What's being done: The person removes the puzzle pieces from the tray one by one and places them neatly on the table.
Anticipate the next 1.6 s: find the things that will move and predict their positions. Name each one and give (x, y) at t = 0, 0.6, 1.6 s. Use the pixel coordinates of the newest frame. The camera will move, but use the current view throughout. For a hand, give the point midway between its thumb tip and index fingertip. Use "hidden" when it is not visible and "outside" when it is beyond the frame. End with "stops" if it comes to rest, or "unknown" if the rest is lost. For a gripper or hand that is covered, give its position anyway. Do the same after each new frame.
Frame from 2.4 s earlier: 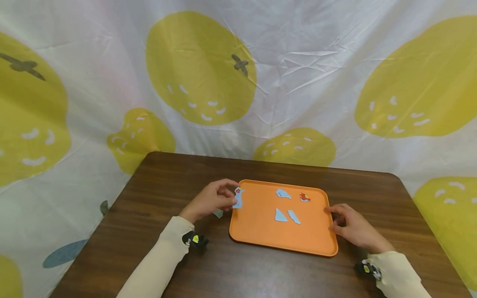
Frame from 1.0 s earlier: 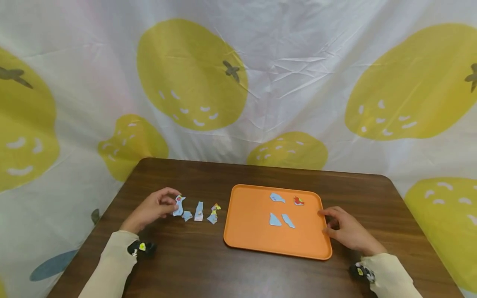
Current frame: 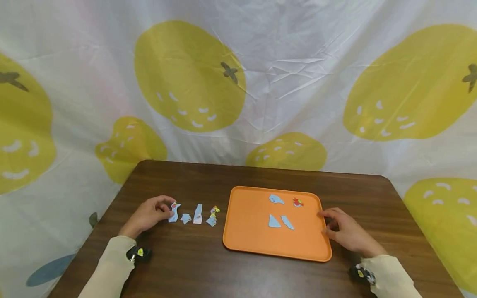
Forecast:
left hand: (181, 204) (180, 204) (201, 188)

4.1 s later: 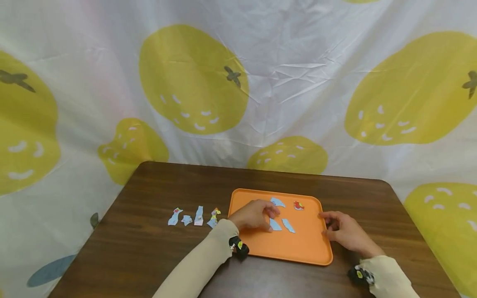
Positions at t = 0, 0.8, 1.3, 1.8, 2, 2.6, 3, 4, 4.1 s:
triangular light blue puzzle piece: (275, 225) (272, 227) (270, 218) (260, 212) (254, 210) (228, 203) (211, 199) (175, 203) (172, 205)
left hand: (277, 219) (272, 222) (271, 209) (260, 205) (254, 203) (230, 196) (214, 193) (179, 197) (177, 198)

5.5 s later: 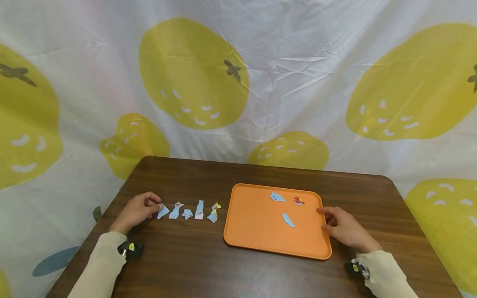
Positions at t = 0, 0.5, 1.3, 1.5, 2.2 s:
left hand: (169, 202) (169, 196) (182, 195) (188, 194) (215, 192)

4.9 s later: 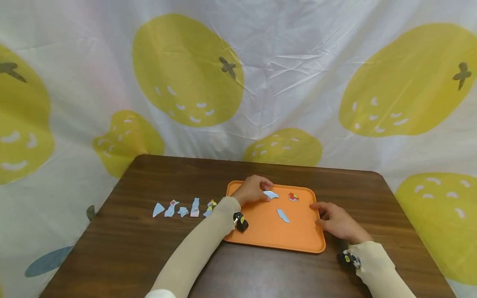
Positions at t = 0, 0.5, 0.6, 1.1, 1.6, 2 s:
wide light blue puzzle piece with dark marks: (271, 195) (266, 194) (265, 195) (265, 193) (265, 196) (259, 196)
left hand: (274, 191) (269, 190) (269, 190) (268, 188) (267, 190) (261, 190)

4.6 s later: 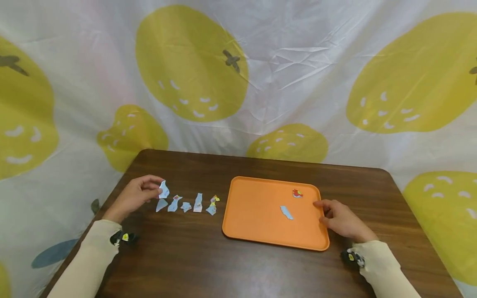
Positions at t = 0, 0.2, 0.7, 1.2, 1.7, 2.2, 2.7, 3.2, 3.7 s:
wide light blue puzzle piece with dark marks: (164, 190) (154, 190) (145, 201) (149, 203) stops
left hand: (171, 184) (161, 183) (155, 194) (157, 197) (156, 199) (157, 192) (160, 187) (173, 184) (195, 183)

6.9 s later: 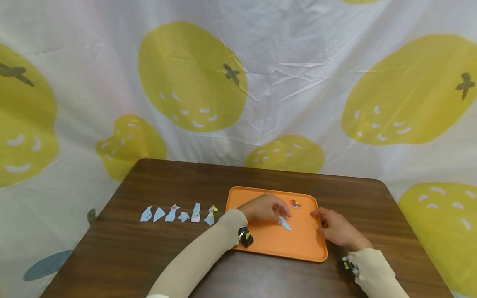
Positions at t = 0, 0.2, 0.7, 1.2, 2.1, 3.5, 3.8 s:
narrow light blue puzzle piece: (285, 223) (285, 223) (284, 218) (282, 210) (275, 198) (233, 187) (221, 186)
left hand: (286, 217) (285, 217) (284, 215) (282, 207) (276, 191) (237, 182) (226, 181)

